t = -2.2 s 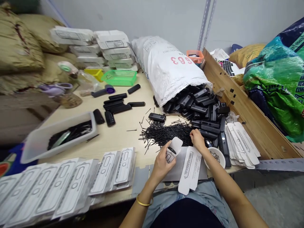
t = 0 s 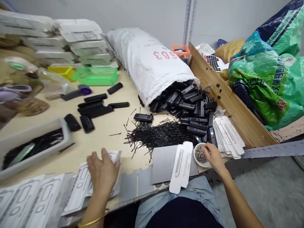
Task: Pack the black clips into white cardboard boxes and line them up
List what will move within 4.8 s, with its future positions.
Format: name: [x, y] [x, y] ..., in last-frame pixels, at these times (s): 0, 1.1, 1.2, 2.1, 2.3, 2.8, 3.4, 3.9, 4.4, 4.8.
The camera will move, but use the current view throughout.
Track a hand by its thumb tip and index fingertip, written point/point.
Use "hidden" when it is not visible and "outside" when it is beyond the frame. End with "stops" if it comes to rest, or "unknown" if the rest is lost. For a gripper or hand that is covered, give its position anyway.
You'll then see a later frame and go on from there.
white cardboard box: [179, 167] [179, 167] [179, 167] [179, 167] [179, 167] [179, 167] [177, 157] [177, 162] [175, 153] [156, 143]
black plastic clip: hidden [169, 138] [165, 140] [166, 138] [161, 137] [165, 131] [162, 129] stops
right hand: [202, 148]/[201, 149] [191, 142]/[190, 142] [185, 142]/[185, 142] [179, 140]/[180, 138] [180, 142]/[181, 139] [187, 154]/[187, 146] [183, 133]/[184, 132] [176, 134]/[175, 135] [178, 135]/[177, 133] [165, 131]/[167, 123]

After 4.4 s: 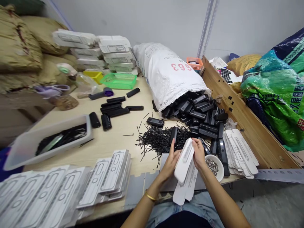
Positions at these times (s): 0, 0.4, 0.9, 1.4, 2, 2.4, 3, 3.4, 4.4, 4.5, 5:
white cardboard box: [185, 161] [167, 149] [171, 154] [177, 147] [179, 147] [179, 145] [179, 148] [177, 150] [98, 171] stops
black plastic clip: [173, 135] [173, 133] [179, 145] [180, 139] [179, 146] hidden hidden hidden hidden hidden hidden
black plastic clip: [155, 122] [155, 122] [155, 122] [155, 122] [155, 122] [155, 122] [155, 122] [155, 122] [158, 123] [158, 123] [168, 143]
thin black pin: hidden hidden hidden [191, 132] [184, 141] hidden hidden hidden hidden hidden hidden
left hand: [184, 155]/[177, 141] [171, 152]/[163, 144] [179, 155]/[174, 144] [180, 151]/[175, 139] [182, 153]/[177, 136] [184, 149]/[175, 135] [184, 152]/[177, 141] [181, 153]/[176, 143] [155, 123]/[157, 120] [155, 123]/[157, 121] [171, 142]/[170, 138]
right hand: [190, 143]/[188, 141] [176, 137]/[178, 130] [179, 147]/[175, 143] [190, 129]/[191, 131] [190, 137]/[186, 139] [184, 147]/[178, 147] [180, 147]/[178, 145] [179, 157]/[175, 151] [210, 162]/[207, 164] [209, 162]/[207, 164] [189, 150]/[189, 150]

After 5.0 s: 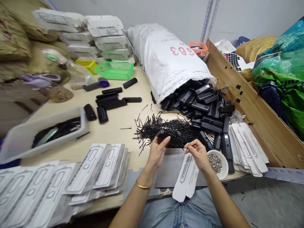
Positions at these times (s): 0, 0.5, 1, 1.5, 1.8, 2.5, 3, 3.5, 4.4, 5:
white cardboard box: [184, 177] [184, 177] [184, 177] [184, 177] [183, 167] [182, 165] [183, 171] [186, 163] [169, 152] [172, 147]
black plastic clip: [166, 137] [170, 145] [168, 144] [175, 139] [171, 138] [171, 138] [171, 138] [171, 138] [176, 135] [172, 145]
left hand: [169, 136]/[168, 132] [166, 141]/[170, 137] [165, 143]/[167, 139] [177, 144]/[169, 133] [188, 157]/[195, 154] [187, 146]/[183, 136] [187, 152]/[173, 138] [183, 159]/[180, 144] [172, 154]/[166, 140] [177, 151]/[168, 135]
right hand: [189, 145]/[190, 146] [186, 149]/[184, 149] [187, 153]/[183, 151] [197, 158]/[197, 152] [192, 143]/[195, 145] [186, 142]/[184, 140] [186, 139]/[185, 141] [190, 138]/[186, 141] [181, 131]/[180, 120] [188, 139]/[187, 141]

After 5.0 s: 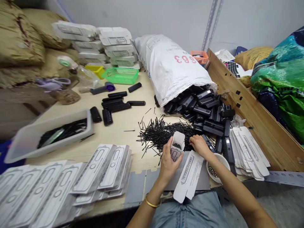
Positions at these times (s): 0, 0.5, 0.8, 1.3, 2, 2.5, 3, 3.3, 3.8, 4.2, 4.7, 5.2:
white cardboard box: [176, 148] [183, 148] [184, 153] [182, 155] [104, 169] stops
black plastic clip: [177, 146] [183, 148] hidden hidden hidden hidden hidden hidden hidden hidden hidden hidden
black plastic clip: hidden hidden hidden hidden hidden [200, 128] [185, 137] [180, 144] [182, 146] [187, 161] [170, 144] [170, 144]
left hand: [181, 152]/[172, 137] [185, 155]/[179, 138] [186, 158]/[184, 146] [189, 159]/[177, 141] [155, 139]/[152, 131] [197, 131]/[201, 129] [190, 139]/[187, 132] [181, 140]/[183, 138] [185, 143]/[185, 140] [188, 160]/[186, 152] [184, 156]/[181, 147] [198, 160]/[200, 155]
right hand: [191, 142]/[190, 143] [199, 134]/[197, 134] [186, 141]/[184, 137] [185, 152]/[182, 148] [215, 161]/[213, 162] [217, 160]/[214, 161] [205, 149]/[204, 148] [197, 151]/[196, 150] [195, 154]/[195, 153] [218, 155]/[216, 154] [199, 160]/[201, 156] [205, 144]/[206, 144]

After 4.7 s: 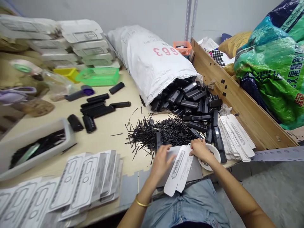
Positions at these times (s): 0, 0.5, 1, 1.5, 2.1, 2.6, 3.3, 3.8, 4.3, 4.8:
white cardboard box: [183, 168] [182, 169] [187, 167] [186, 172] [179, 178] [172, 172] [151, 157] [150, 157] [157, 157] [163, 154]
black plastic clip: [159, 141] [159, 141] [159, 141] [159, 141] [159, 141] [159, 141] [165, 135] [159, 140] [161, 149] [163, 153]
left hand: [174, 153]/[171, 144] [185, 155]/[189, 149] [187, 145]/[178, 138] [190, 151]/[175, 137] [185, 149]/[172, 137] [167, 170]/[165, 157] [152, 165]/[143, 149] [153, 165]/[144, 149] [158, 164]/[151, 148] [167, 160]/[156, 143]
right hand: [191, 153]/[192, 149] [191, 138]/[193, 138] [188, 139]/[188, 138] [189, 139]/[187, 142] [187, 148]/[183, 147] [168, 144]/[165, 144] [166, 129]/[173, 124] [159, 134]/[168, 128] [159, 144]/[162, 143] [205, 155]/[204, 156]

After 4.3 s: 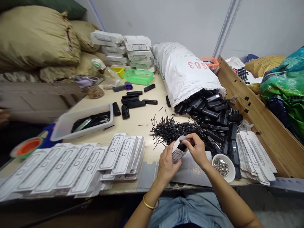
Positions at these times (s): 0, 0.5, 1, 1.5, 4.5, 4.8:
white cardboard box: [178, 152] [184, 150] [190, 148] [195, 150] [136, 155] [136, 155]
left hand: [177, 158]/[174, 142] [187, 156]/[181, 139] [192, 155]/[187, 137] [194, 158]/[192, 139] [170, 137]/[161, 122] [190, 138]/[184, 123]
right hand: [186, 140]/[187, 140] [219, 164]/[217, 164] [210, 147]/[208, 148] [211, 138]/[211, 138] [233, 154]/[229, 153] [239, 157]/[233, 156]

